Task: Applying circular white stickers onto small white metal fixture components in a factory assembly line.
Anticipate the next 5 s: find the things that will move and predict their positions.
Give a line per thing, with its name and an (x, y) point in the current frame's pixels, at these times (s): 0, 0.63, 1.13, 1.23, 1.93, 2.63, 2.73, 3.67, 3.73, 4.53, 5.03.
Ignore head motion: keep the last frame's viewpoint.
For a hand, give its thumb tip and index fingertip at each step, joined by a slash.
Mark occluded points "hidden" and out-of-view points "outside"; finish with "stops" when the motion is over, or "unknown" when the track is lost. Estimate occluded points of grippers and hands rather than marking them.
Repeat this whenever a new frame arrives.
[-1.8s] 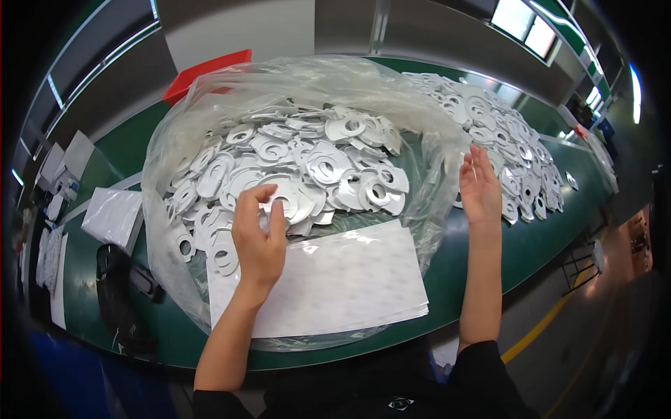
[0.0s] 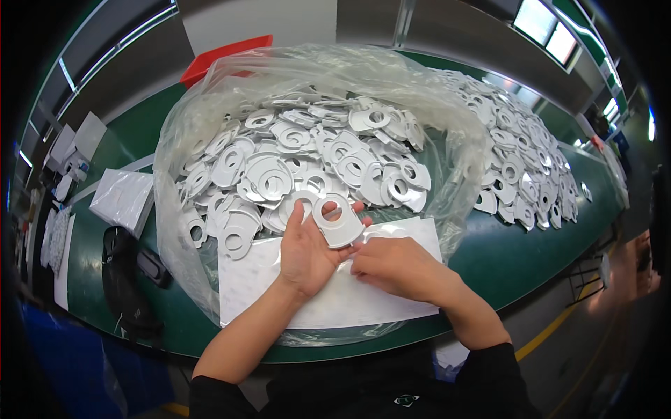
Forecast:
white metal plate with round hole: (337, 221) (347, 233) (347, 234) (346, 234) (347, 235) (347, 236) (348, 238) (354, 247) (353, 247) hidden hidden
white metal plate with round hole: (300, 205) (300, 205) (300, 205) (300, 205) (300, 205) (300, 205) (300, 205) (300, 205) (300, 205) (329, 222) (309, 201)
translucent white ring sticker: hidden (349, 222) (347, 223) (347, 223) (345, 223) (345, 225) (348, 228) (356, 237) (355, 237) hidden hidden
left hand: (299, 199)/(336, 205) (319, 209)/(363, 221) unknown
right hand: (366, 277)/(363, 267) (367, 220)/(375, 212) (364, 221)/(373, 216) (363, 221)/(372, 217) (361, 225)/(369, 221) (369, 225)/(363, 213) (367, 225)/(361, 216) (365, 244)/(380, 235) (368, 240)/(379, 232) (473, 164)/(470, 155) (365, 308)/(359, 289)

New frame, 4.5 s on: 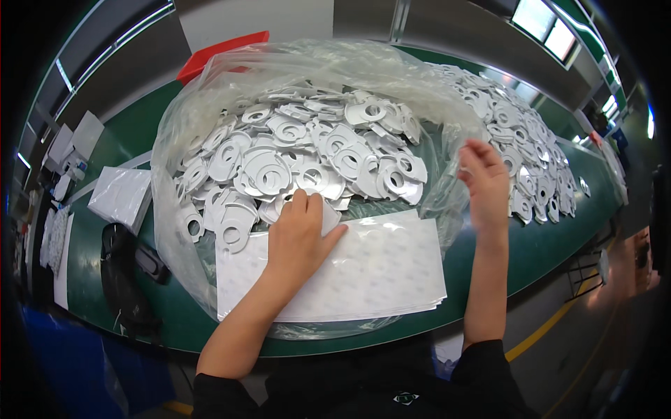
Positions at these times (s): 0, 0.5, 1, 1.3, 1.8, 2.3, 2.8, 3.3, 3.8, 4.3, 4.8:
white metal plate with round hole: (323, 215) (304, 194) (340, 218) (340, 223) (341, 227) (341, 227) (341, 227) (338, 226) (349, 234) (354, 241) (350, 242)
translucent white ring sticker: hidden hidden hidden (374, 215) (341, 215) (341, 215) (340, 215) (338, 215) (349, 223) (358, 227) (354, 231)
left hand: (333, 225)/(319, 207) (317, 214)/(303, 191) (315, 200)/(341, 211) (312, 201)/(353, 208) (313, 201)/(354, 215) (314, 201)/(352, 217) (313, 202)/(349, 217) (301, 201)/(347, 212) (314, 205)/(369, 226) (322, 203)/(371, 233) (318, 198)/(365, 238)
right hand: (468, 156)/(465, 148) (361, 301)/(354, 282) (367, 300)/(371, 291) (385, 225)/(387, 227) (356, 215)/(357, 218) (355, 216)/(357, 220) (354, 219)/(357, 221) (354, 224)/(360, 208) (366, 215)/(363, 211) (351, 230)/(382, 224) (367, 223)/(377, 224)

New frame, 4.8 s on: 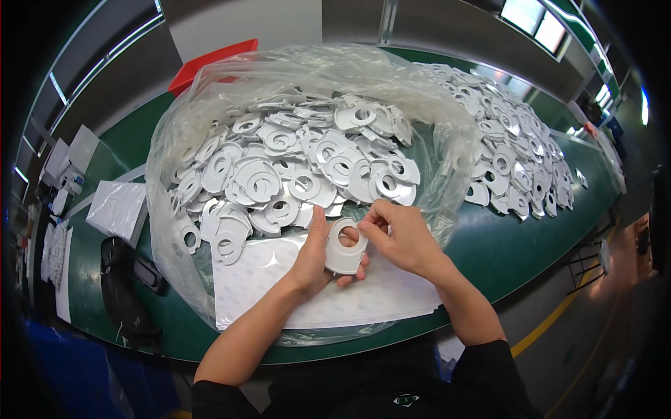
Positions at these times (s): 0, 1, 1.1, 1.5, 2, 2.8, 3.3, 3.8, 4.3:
white metal plate with round hole: (258, 181) (258, 181) (258, 181) (258, 181) (258, 181) (240, 169) (239, 179) (259, 168) (322, 215)
left hand: (311, 204)/(361, 242) outside outside outside (263, 188)/(262, 166) (236, 166)/(221, 172) (235, 175)/(215, 142) (269, 180)/(238, 150) (293, 200)/(323, 204)
right hand: (362, 227)/(372, 228) (448, 152)/(447, 142) (442, 154)/(441, 143) (370, 250)/(373, 236) (375, 274)/(370, 251) (357, 254)/(357, 233) (356, 257)/(361, 246) (357, 256)/(365, 241) (371, 258)/(374, 249)

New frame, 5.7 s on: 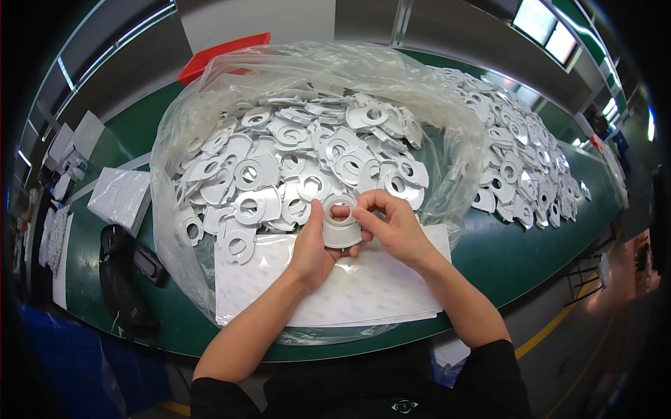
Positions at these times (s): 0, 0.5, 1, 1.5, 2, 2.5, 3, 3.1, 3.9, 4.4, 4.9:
white metal plate with round hole: (341, 221) (341, 221) (340, 223) (342, 225) (351, 235) (353, 239) (348, 233) (351, 233) hidden hidden hidden
white metal plate with round hole: hidden hidden hidden hidden hidden hidden hidden hidden hidden (283, 184) (316, 190)
translucent white ring sticker: (341, 208) (340, 209) (338, 211) (340, 214) (351, 223) (358, 224) (350, 222) (354, 222) hidden hidden hidden
left hand: (311, 199)/(350, 210) (312, 198)/(352, 210) (333, 205)/(351, 213) (348, 218)/(355, 215) (341, 213)/(364, 227) (322, 200)/(370, 237) (314, 194)/(358, 228) (322, 197)/(362, 231) (280, 214)/(261, 177) (288, 193)/(277, 185) (318, 199)/(311, 193)
right hand: (356, 213)/(357, 213) (355, 213)/(356, 212) (353, 215)/(357, 215) (359, 212)/(355, 200) (364, 211)/(366, 215) (352, 222)/(384, 224) (369, 217)/(375, 214) (371, 215)/(377, 215) (439, 157)/(436, 144) (347, 285)/(342, 266) (354, 286)/(354, 272)

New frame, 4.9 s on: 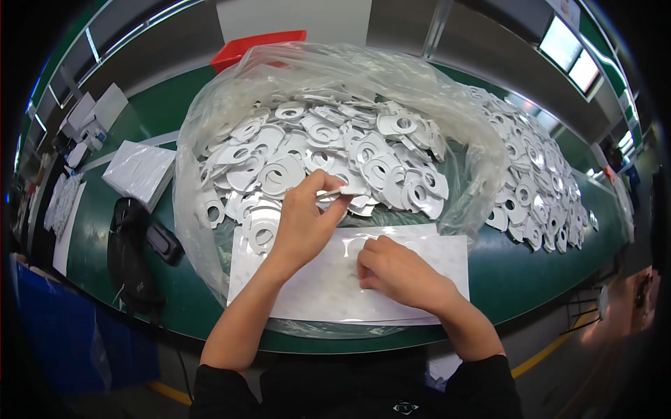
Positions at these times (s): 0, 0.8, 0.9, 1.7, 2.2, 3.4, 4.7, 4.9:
white metal plate with round hole: (344, 189) (377, 216) (379, 215) (364, 228) stops
left hand: (345, 198)/(339, 191) (359, 236)/(381, 226) (360, 236)/(383, 221) (338, 199)/(377, 215) (340, 199)/(381, 219) (340, 199)/(382, 218) (367, 226)/(376, 220) (371, 228)/(379, 218)
right hand: (368, 286)/(369, 272) (416, 205)/(438, 162) (407, 213)/(430, 164) (387, 216)/(401, 182) (384, 214)/(393, 195) (383, 216)/(392, 203) (403, 211)/(404, 191) (392, 217)/(390, 202)

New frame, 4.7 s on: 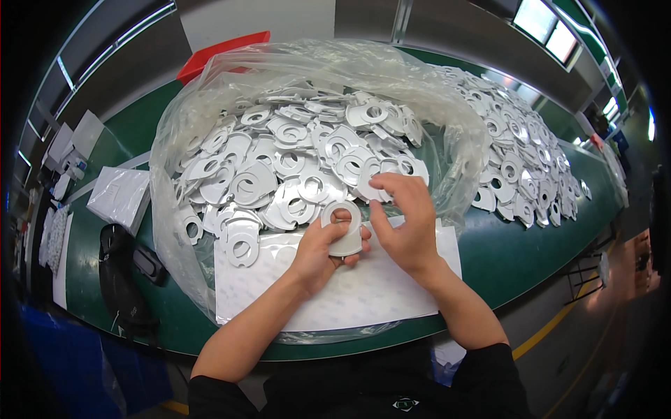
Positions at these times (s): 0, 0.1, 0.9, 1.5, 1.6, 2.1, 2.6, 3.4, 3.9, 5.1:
white metal plate with round hole: (342, 228) (344, 231) (352, 242) (351, 241) (351, 241) (489, 87) hidden hidden hidden hidden
white metal plate with round hole: (320, 188) (320, 188) (320, 188) (320, 188) (320, 188) (320, 188) (305, 176) (345, 217) stops
translucent white ring sticker: (341, 218) (343, 219) (354, 229) (354, 231) (354, 230) hidden hidden hidden hidden hidden
translucent white ring sticker: hidden hidden hidden hidden hidden hidden hidden hidden (368, 211) (344, 209)
left hand: (345, 224)/(354, 216) (348, 225)/(357, 213) (320, 203)/(359, 204) (316, 195)/(361, 208) (317, 194)/(365, 209) (301, 191)/(301, 174) (310, 196)/(300, 190) (314, 195)/(354, 203) (316, 197)/(359, 205) (317, 198)/(357, 212)
right hand: (379, 204)/(376, 183) (369, 212)/(365, 196) (355, 221)/(378, 225) (369, 227)/(379, 223) (372, 222)/(378, 223) (506, 146)/(497, 133) (360, 305)/(355, 285) (359, 308)/(358, 298) (386, 217)/(396, 208) (360, 209)/(367, 206)

